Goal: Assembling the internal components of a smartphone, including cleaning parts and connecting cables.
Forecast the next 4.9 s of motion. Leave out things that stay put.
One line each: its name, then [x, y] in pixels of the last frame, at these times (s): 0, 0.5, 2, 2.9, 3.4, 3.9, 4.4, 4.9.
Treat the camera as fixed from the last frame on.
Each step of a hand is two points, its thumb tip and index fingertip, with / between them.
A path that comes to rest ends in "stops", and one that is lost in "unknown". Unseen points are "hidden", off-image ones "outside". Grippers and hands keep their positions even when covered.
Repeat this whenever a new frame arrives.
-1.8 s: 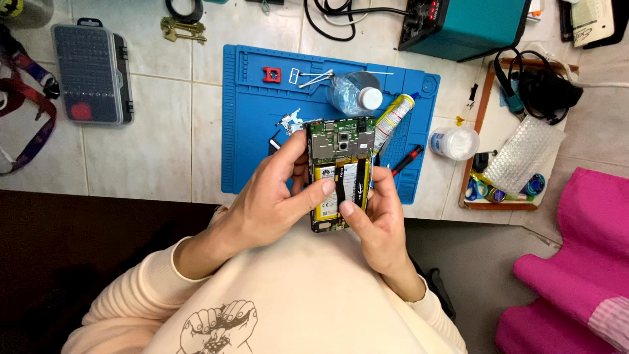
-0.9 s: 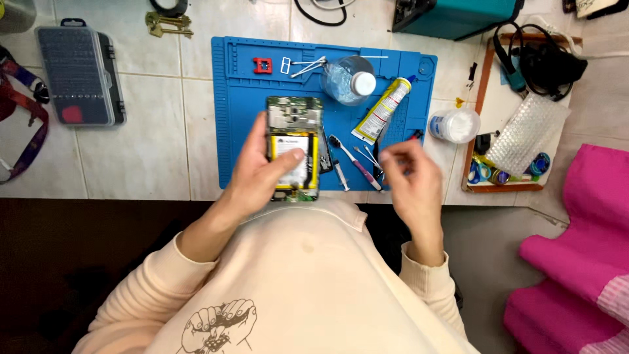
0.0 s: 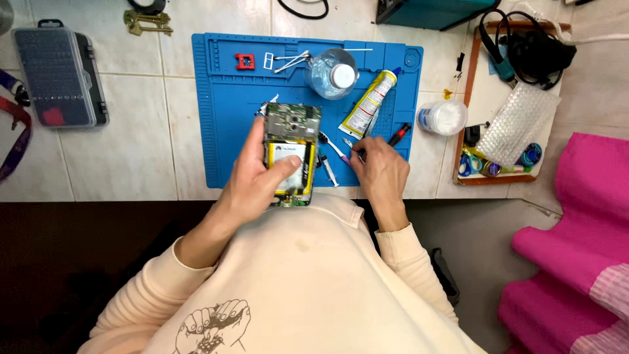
opened smartphone with yellow-edged battery: [277, 151] [298, 160] [302, 164] [307, 164] [308, 166] [308, 166] [306, 166] [299, 147]
white cotton swab: [353, 148] [354, 143] [354, 140] [363, 157] [336, 157] [336, 158] [331, 158] [345, 159]
right hand: [354, 153]/[359, 152] [355, 147]/[359, 147] [356, 143]/[355, 130] [371, 157]/[376, 156] [342, 162]/[345, 157] [342, 161]/[344, 158] [336, 161]/[337, 159] [349, 161]/[354, 160]

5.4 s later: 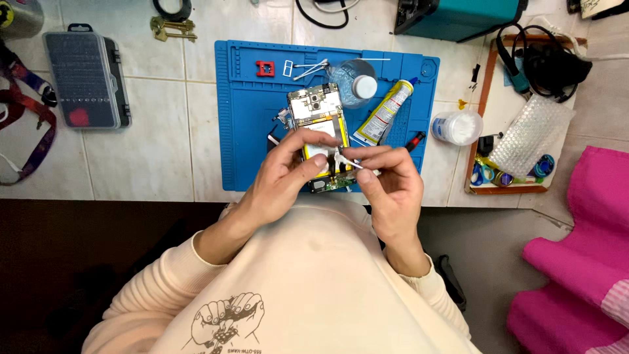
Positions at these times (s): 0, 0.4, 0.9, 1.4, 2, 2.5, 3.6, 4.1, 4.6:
opened smartphone with yellow-edged battery: [321, 138] [326, 142] [326, 150] [312, 152] [329, 155] [324, 152] [314, 142] stops
white cotton swab: [358, 165] [389, 146] [377, 148] [368, 167] hidden hidden [361, 172] stops
left hand: [325, 157]/[337, 137] [321, 162]/[336, 151] [327, 159]/[328, 159] [317, 165]/[316, 161] [331, 172]/[337, 168] [334, 177]/[333, 170] [329, 170]/[327, 166] stops
right hand: [359, 168]/[366, 167] [396, 154]/[406, 153] [412, 152]/[398, 144] [336, 165]/[341, 148] [336, 188]/[337, 177] [342, 180]/[341, 176] [351, 160]/[373, 168] stops

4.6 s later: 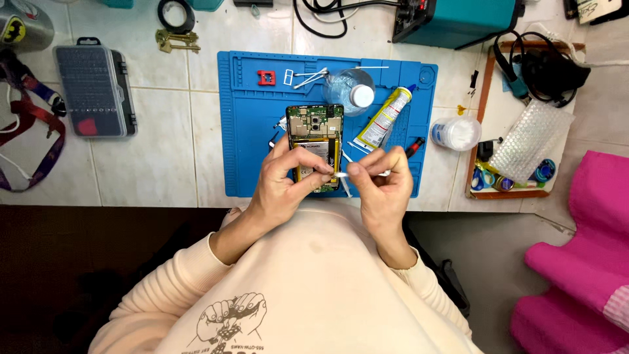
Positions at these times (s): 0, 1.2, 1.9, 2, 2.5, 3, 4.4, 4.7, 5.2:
opened smartphone with yellow-edged battery: [314, 148] [306, 146] [307, 148] [309, 148] [310, 148] [310, 151] [321, 162] [320, 164] [322, 169]
white cotton swab: [362, 174] [366, 163] [362, 150] hidden hidden hidden hidden hidden hidden
pink and white toothbrush: [350, 160] [350, 160] [359, 166] [370, 167] [363, 180] [373, 178] [352, 154] [351, 158] [373, 149]
left hand: [331, 175]/[327, 173] [321, 170]/[317, 164] [320, 172]/[317, 170] [321, 172]/[318, 170] [323, 172]/[318, 168] [322, 173]/[318, 167] [328, 182]/[327, 176] [329, 183]/[328, 176] [325, 178]/[331, 166]
right hand: [350, 162]/[372, 172] [356, 158]/[373, 164] [357, 172]/[365, 168] [364, 169]/[372, 168] [357, 177]/[366, 177] [367, 173]/[378, 176] [362, 159]/[361, 158] [360, 159]/[360, 159] [372, 155]/[385, 144]

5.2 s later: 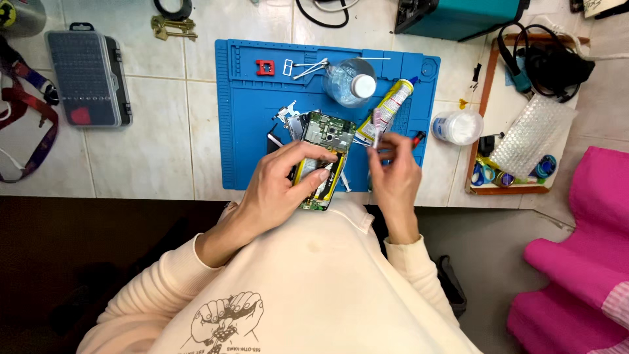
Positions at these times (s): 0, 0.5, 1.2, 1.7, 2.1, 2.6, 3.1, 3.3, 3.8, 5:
opened smartphone with yellow-edged battery: [322, 161] [331, 168] [339, 180] [339, 181] [337, 182] [332, 186] [333, 188] [332, 187] [331, 188] [326, 195]
pink and white toothbrush: [375, 141] [344, 128] stops
left hand: [326, 170]/[332, 158] [329, 179]/[308, 107] [326, 176]/[327, 128] [328, 178]/[327, 133] [331, 177]/[325, 142] [325, 174]/[319, 139] [324, 178]/[322, 140] [325, 177]/[323, 136] [320, 174]/[321, 139] [317, 186]/[316, 153]
right hand: [373, 149]/[386, 137] [357, 163]/[364, 138] [341, 175]/[354, 147] [339, 176]/[355, 150] [341, 177]/[355, 154] [341, 186]/[353, 157] [343, 187]/[357, 156] [341, 189]/[356, 157] [337, 190]/[352, 157] [334, 192]/[343, 171]

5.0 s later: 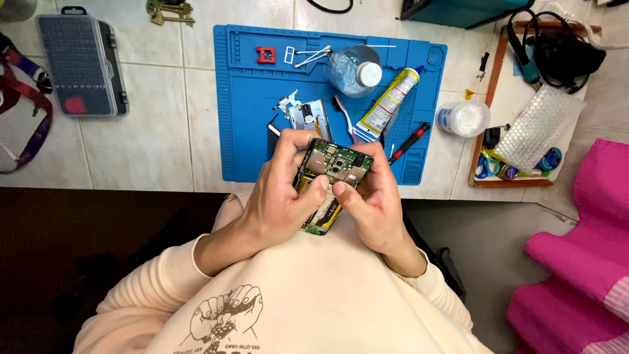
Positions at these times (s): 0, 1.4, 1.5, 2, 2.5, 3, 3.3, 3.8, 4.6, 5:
opened smartphone with yellow-edged battery: [328, 187] [346, 183] [346, 184] [348, 185] [342, 178] [341, 179] [342, 178] [332, 168] [301, 178] [271, 184]
left hand: [320, 177]/[319, 143] [330, 182]/[338, 134] [331, 183]/[339, 134] [333, 190]/[342, 142] [327, 171]/[332, 133] [326, 173]/[330, 139] [326, 171]/[330, 134] [316, 160]/[318, 119] [281, 173]/[287, 125] [248, 178]/[259, 130]
right hand: [337, 184]/[346, 163] [359, 171]/[376, 123] [359, 173]/[378, 123] [359, 176]/[387, 128] [354, 163]/[381, 123] [345, 165]/[358, 139] [342, 162]/[353, 139] [348, 162]/[351, 132] [326, 168]/[327, 170] [292, 167]/[305, 173]

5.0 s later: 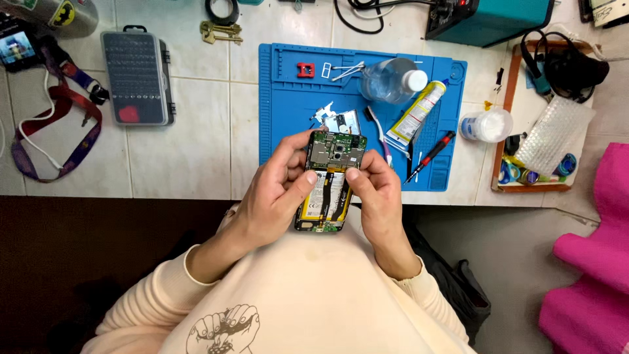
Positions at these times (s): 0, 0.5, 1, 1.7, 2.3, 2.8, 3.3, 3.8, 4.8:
opened smartphone with yellow-edged battery: [329, 181] [370, 181] [402, 176] [412, 185] [373, 183] [351, 168] [334, 161] [336, 160] [343, 165]
left hand: [316, 172]/[323, 130] [356, 175]/[360, 133] [392, 168]/[388, 136] [402, 167]/[396, 165] [367, 156]/[366, 165] [342, 137]/[340, 146] [317, 136]/[322, 138] [322, 136]/[322, 139] [333, 126]/[332, 136]
right hand: [345, 167]/[356, 172] [385, 167]/[386, 170] [413, 162]/[411, 165] [417, 169]/[415, 170] [387, 176]/[376, 172] [370, 134]/[364, 150] [352, 127]/[341, 137] [350, 138]/[344, 143] [357, 139]/[355, 149]

